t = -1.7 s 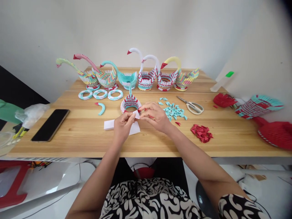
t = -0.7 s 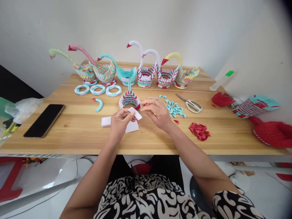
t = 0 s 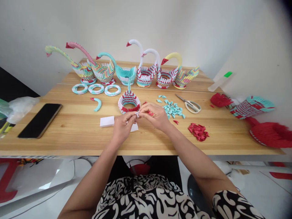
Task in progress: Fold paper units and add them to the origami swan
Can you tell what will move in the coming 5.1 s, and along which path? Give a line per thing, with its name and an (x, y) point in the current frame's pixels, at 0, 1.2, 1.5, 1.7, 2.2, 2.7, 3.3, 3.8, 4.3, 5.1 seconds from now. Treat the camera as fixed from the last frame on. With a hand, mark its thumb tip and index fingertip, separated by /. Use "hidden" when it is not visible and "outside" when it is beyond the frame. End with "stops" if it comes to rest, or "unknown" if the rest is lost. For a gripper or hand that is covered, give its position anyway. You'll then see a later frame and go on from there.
small white folded paper piece: (137, 114) (139, 116) (138, 116) (142, 118) (150, 108) (155, 140) (154, 132) (145, 112) (139, 101) (142, 103)
left hand: (137, 116)/(140, 117) (139, 117)/(139, 121) (139, 118)/(138, 124) (140, 117)/(140, 124) (150, 104)/(145, 106) (140, 102)/(138, 102) (144, 109)/(144, 110) (148, 111)/(142, 116) (140, 102)/(138, 109) (143, 107)/(141, 113)
right hand: (140, 114)/(140, 115) (140, 113)/(141, 114) (140, 113)/(141, 115) (142, 111)/(142, 115) (155, 102)/(149, 102) (144, 110)/(143, 112) (152, 130)/(152, 133) (146, 107)/(144, 104) (146, 110)/(140, 105) (146, 104)/(148, 107)

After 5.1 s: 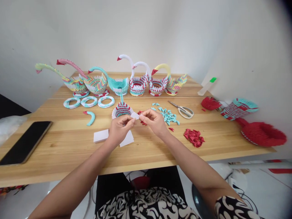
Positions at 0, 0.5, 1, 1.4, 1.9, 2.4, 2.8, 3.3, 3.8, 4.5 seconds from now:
small white folded paper piece: (135, 116) (134, 117) (140, 122) (138, 121) (135, 123) (134, 120) (138, 122) (140, 117) (137, 116) (136, 116)
right hand: (139, 117)/(141, 118) (140, 118)/(139, 114) (139, 118)/(139, 117) (140, 117)/(140, 118) (142, 121)/(137, 123) (143, 118)/(137, 116) (138, 118)/(140, 122) (146, 111)/(143, 116) (139, 117)/(140, 119) (139, 118)/(141, 119)

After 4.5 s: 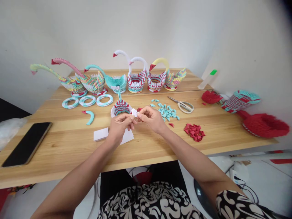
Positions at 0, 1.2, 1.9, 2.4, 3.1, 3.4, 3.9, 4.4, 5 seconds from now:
small white folded paper piece: (135, 113) (139, 116) (139, 116) (142, 120) (136, 116) (136, 118) (136, 116) stops
left hand: (135, 116)/(135, 121) (140, 120)/(137, 125) (138, 120)/(137, 126) (140, 122)/(139, 127) (133, 113)/(136, 120) (136, 116)/(134, 121) stops

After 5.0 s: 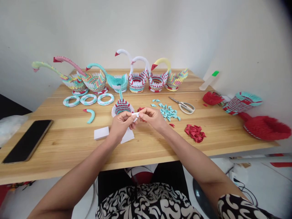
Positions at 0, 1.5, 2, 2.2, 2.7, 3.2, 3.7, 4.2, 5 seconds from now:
left hand: (138, 115)/(135, 119) (141, 119)/(137, 121) (139, 118)/(136, 125) (142, 122)/(140, 124) (141, 121)/(140, 123) (141, 120)/(138, 124) (138, 121)/(139, 122) (139, 119)/(137, 121) (140, 119)/(137, 122)

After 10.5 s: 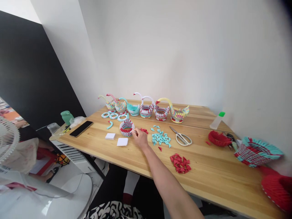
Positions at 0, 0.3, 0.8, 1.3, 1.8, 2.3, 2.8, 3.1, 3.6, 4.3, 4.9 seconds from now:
small white folded paper piece: (133, 127) (133, 127) (133, 129) (133, 129) (121, 134) (119, 128) (132, 125) (134, 127) (132, 129) stops
right hand: (133, 132)/(133, 133) (133, 132)/(133, 134) (133, 132)/(133, 134) (131, 132)/(132, 135) (122, 132)/(124, 136) (120, 128)/(121, 131) (132, 123)/(135, 127) (134, 126)/(136, 130) (133, 128)/(133, 131) (133, 129)/(134, 133) (133, 128)/(134, 133)

